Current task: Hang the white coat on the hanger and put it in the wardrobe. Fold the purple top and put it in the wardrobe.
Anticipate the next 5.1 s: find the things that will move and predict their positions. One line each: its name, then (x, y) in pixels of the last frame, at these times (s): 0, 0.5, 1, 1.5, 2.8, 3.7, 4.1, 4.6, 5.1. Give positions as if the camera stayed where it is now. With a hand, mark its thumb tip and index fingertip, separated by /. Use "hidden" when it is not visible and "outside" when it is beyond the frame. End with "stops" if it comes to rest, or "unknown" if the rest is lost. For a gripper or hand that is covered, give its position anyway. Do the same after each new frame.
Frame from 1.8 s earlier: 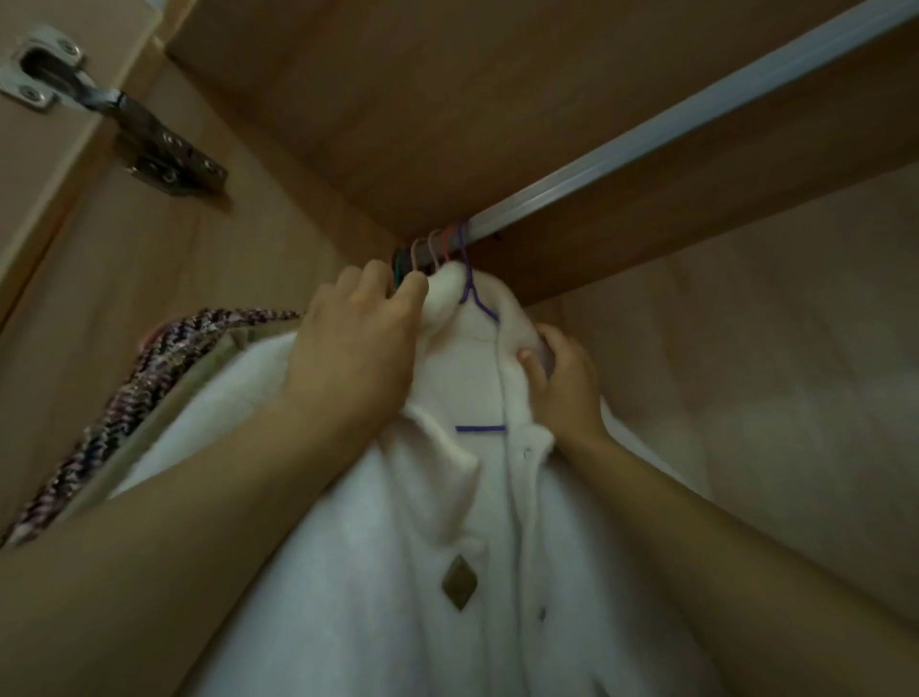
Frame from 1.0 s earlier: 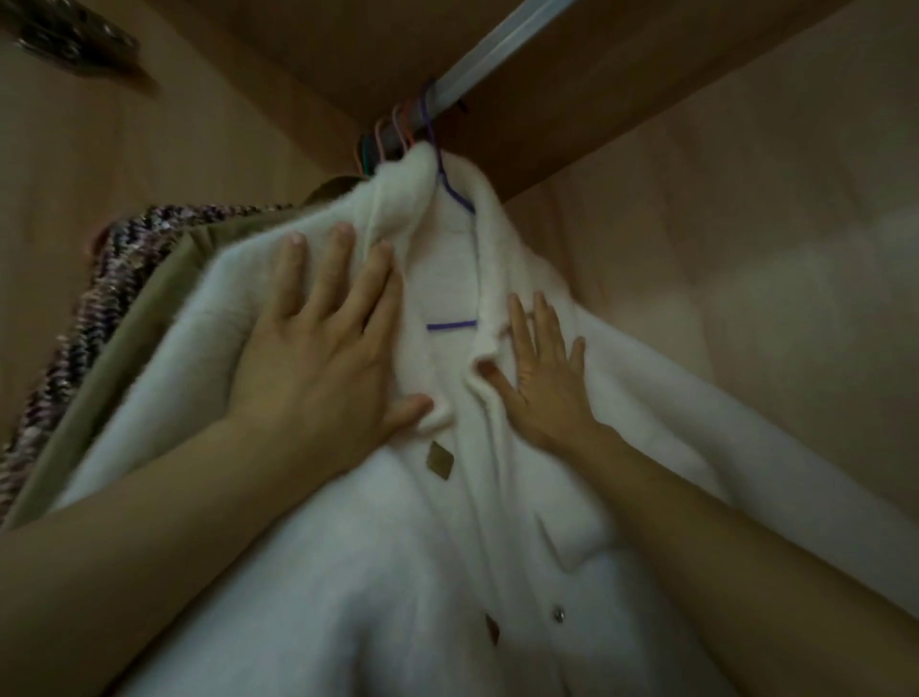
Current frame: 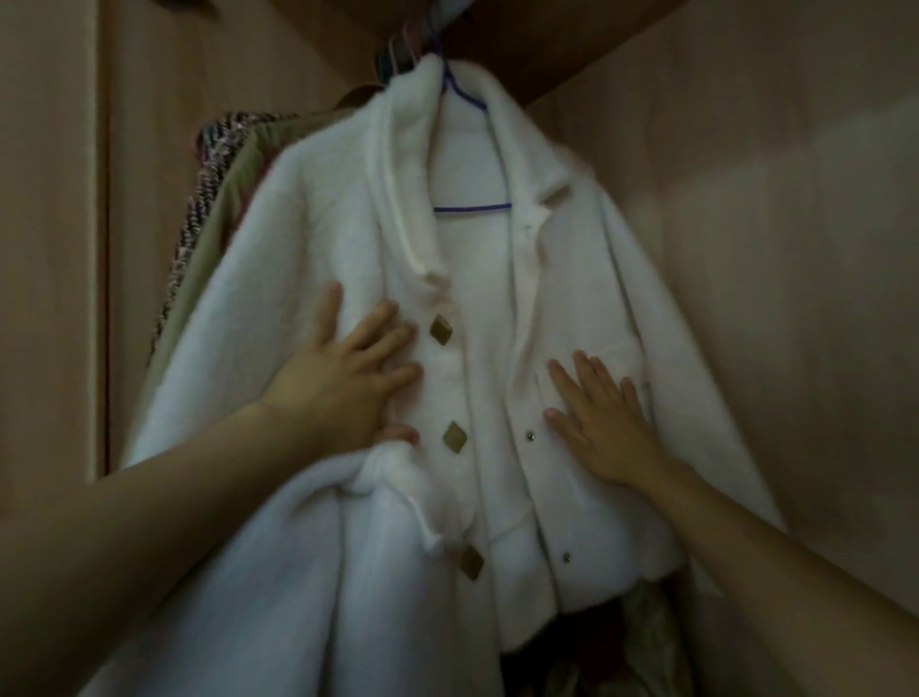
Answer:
white coat on purple hanger: (452, 402) (442, 410) (439, 424) (345, 448) (345, 448) hidden hidden hidden hidden
left hand: (415, 432)/(416, 362) (345, 511)/(349, 405) (366, 505)/(333, 436) (349, 562)/(369, 446) unknown
right hand: (551, 408)/(556, 362) (567, 423)/(568, 376) (553, 463)/(557, 412) (573, 502)/(597, 402) unknown

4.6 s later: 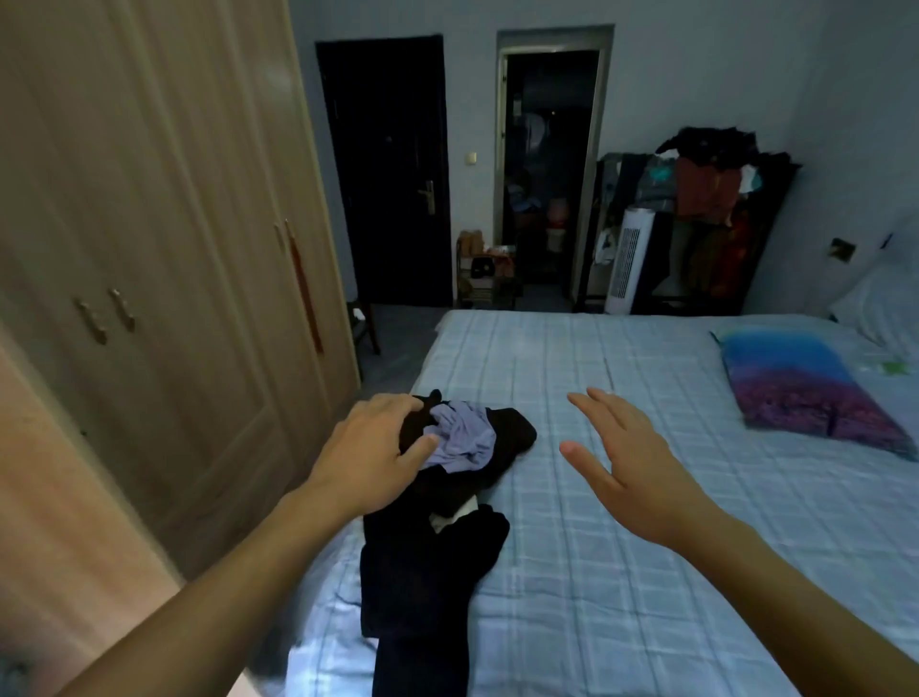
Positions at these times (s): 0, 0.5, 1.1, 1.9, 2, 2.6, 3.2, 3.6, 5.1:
purple top: (459, 437) (459, 437) (459, 437) (461, 438) (462, 436) (471, 407) (487, 409) (529, 412) (654, 471)
left hand: (434, 432)/(423, 402) (429, 396)/(424, 386) (443, 428)/(434, 422) (459, 452)/(457, 443) (451, 454)/(454, 444) (472, 374)/(474, 375) (471, 314)/(475, 314) (494, 319)/(497, 319) (696, 339)/(697, 344)
right hand: (567, 445)/(571, 393) (529, 394)/(540, 367) (495, 395)/(505, 374) (495, 436)/(500, 423) (495, 437)/(500, 425) (480, 402)/(487, 386) (557, 393)/(547, 384) (602, 368)/(587, 352) (707, 401)/(715, 407)

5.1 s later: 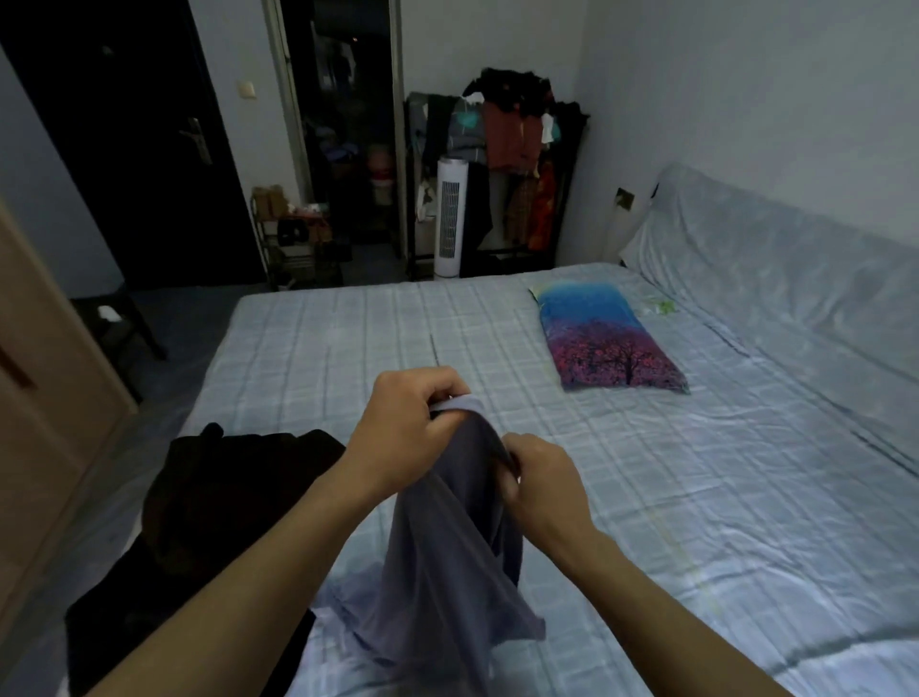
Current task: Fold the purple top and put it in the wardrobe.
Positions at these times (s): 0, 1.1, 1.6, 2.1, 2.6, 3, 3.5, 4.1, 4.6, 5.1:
purple top: (452, 553) (439, 494) (444, 474) (455, 505) (453, 518) (458, 518) (459, 489) (457, 404) (499, 351) (493, 400)
left hand: (467, 399)/(468, 409) (407, 375)/(407, 375) (316, 418)/(320, 415) (272, 487)/(276, 486) (261, 493)/(283, 485) (298, 450)/(300, 434) (295, 440)/(292, 439) (275, 270)/(291, 278) (296, 207)/(299, 198) (262, 237)/(285, 241)
right hand: (499, 463)/(509, 473) (504, 359)/(504, 363) (523, 305)/(522, 310) (596, 347)/(593, 352) (610, 369)/(605, 372) (615, 377)/(606, 379) (608, 382)/(609, 368) (617, 276)/(618, 279) (702, 160)/(712, 169) (688, 236)/(689, 241)

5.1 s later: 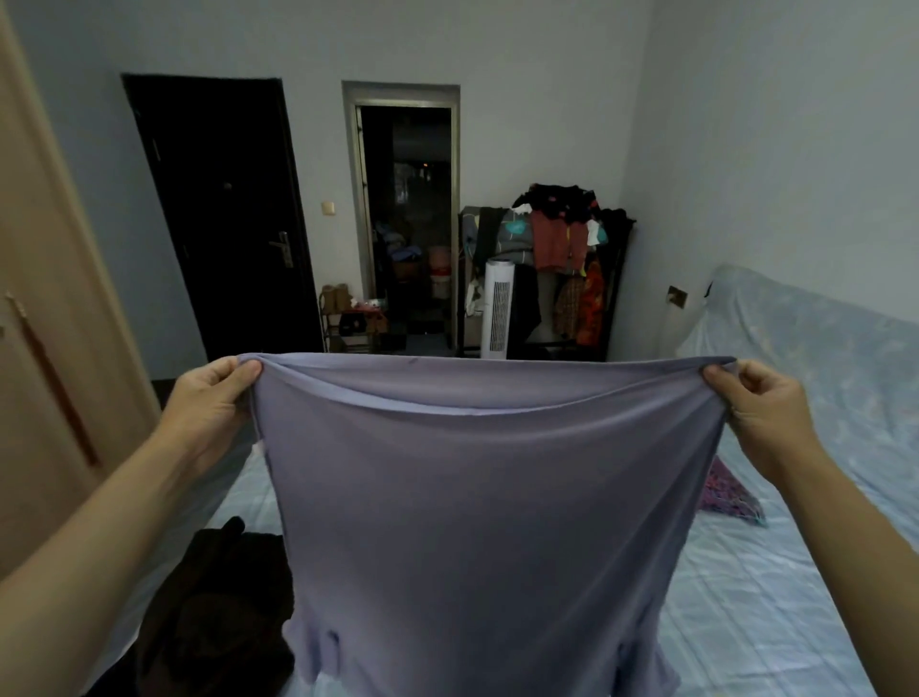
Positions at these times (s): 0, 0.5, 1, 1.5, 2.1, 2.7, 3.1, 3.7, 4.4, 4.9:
purple top: (481, 546) (476, 546) (466, 555) (459, 569) (453, 580) (462, 594) (463, 597) (488, 600) (464, 564) (419, 537)
left hand: (259, 363)/(276, 369) (241, 372)/(259, 388) (269, 413)/(291, 426) (360, 407)/(362, 421) (460, 436)/(460, 446) (398, 460)/(409, 470) (413, 517)/(414, 475) (503, 590)/(468, 524) (381, 444)/(387, 444) (372, 397)/(371, 382)
right hand: (707, 368)/(708, 374) (712, 386)/(702, 398) (672, 415)/(668, 425) (538, 419)/(544, 433) (461, 433)/(455, 441) (476, 449)/(469, 455) (496, 448)/(498, 463) (522, 444)/(510, 458) (553, 405)/(538, 408) (554, 382)/(540, 381)

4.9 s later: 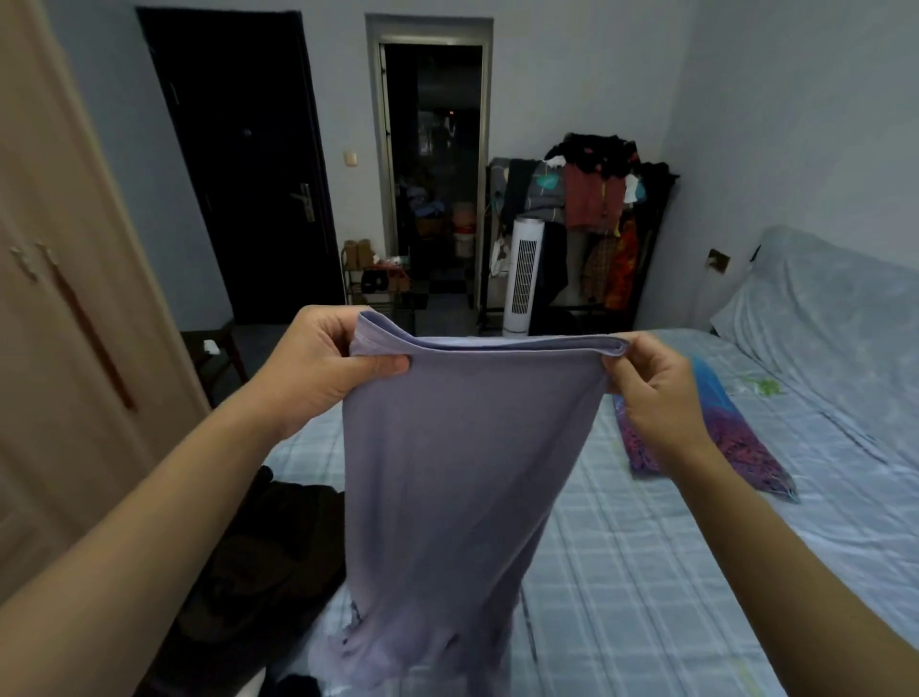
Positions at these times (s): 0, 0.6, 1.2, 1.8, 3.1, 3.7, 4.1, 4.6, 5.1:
purple top: (452, 503) (489, 529) (477, 410) (501, 594) outside outside outside outside outside
left hand: (410, 356)/(409, 340) (419, 385)/(420, 370) (431, 254)/(429, 242) (416, 544)/(415, 543) outside outside outside (457, 656)/(458, 631) (464, 663)/(462, 628)
right hand: (607, 347)/(592, 346) (593, 369)/(581, 372) (582, 249)/(575, 251) (607, 526)/(598, 531) outside outside outside (525, 674)/(534, 659) (553, 664)/(565, 671)

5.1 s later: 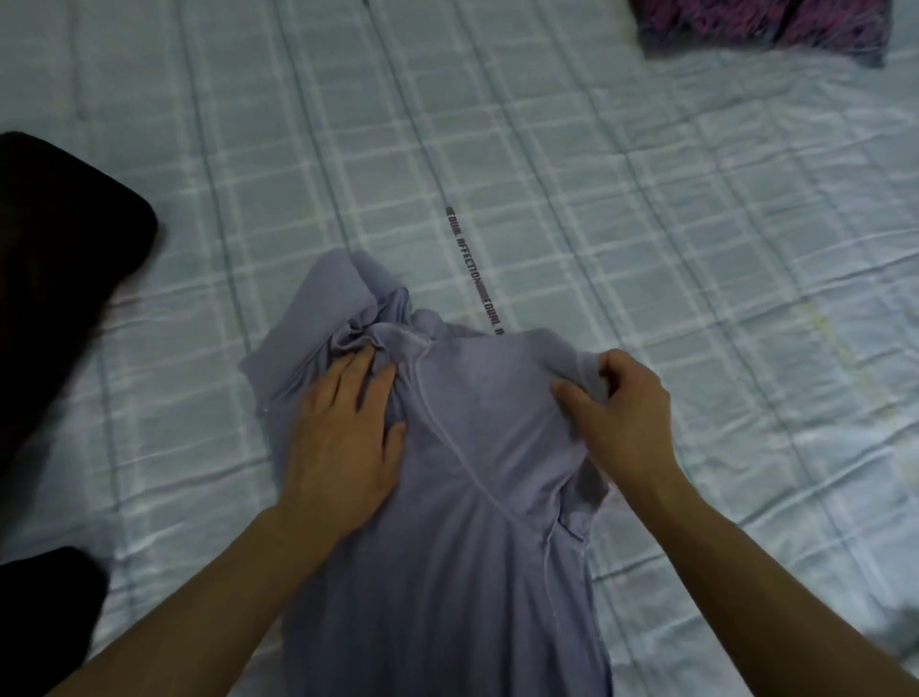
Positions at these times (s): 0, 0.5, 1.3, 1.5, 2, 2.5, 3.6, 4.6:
purple top: (438, 503) (438, 511) (460, 508) (455, 488) (453, 472) (453, 473) (460, 528) (436, 540)
left hand: (394, 423)/(378, 369) (410, 421)/(398, 381) (367, 368)/(357, 334) (350, 363)/(289, 290) (335, 344)/(320, 322) (368, 332)/(358, 297) (457, 430)/(460, 384) (363, 418)/(370, 415)
right hand: (560, 387)/(588, 395) (545, 399)/(571, 416) (537, 382)/(575, 314) (438, 378)/(445, 324) (352, 328)/(390, 304) (422, 308)/(440, 275) (533, 448)/(535, 436) (440, 514)/(412, 492)

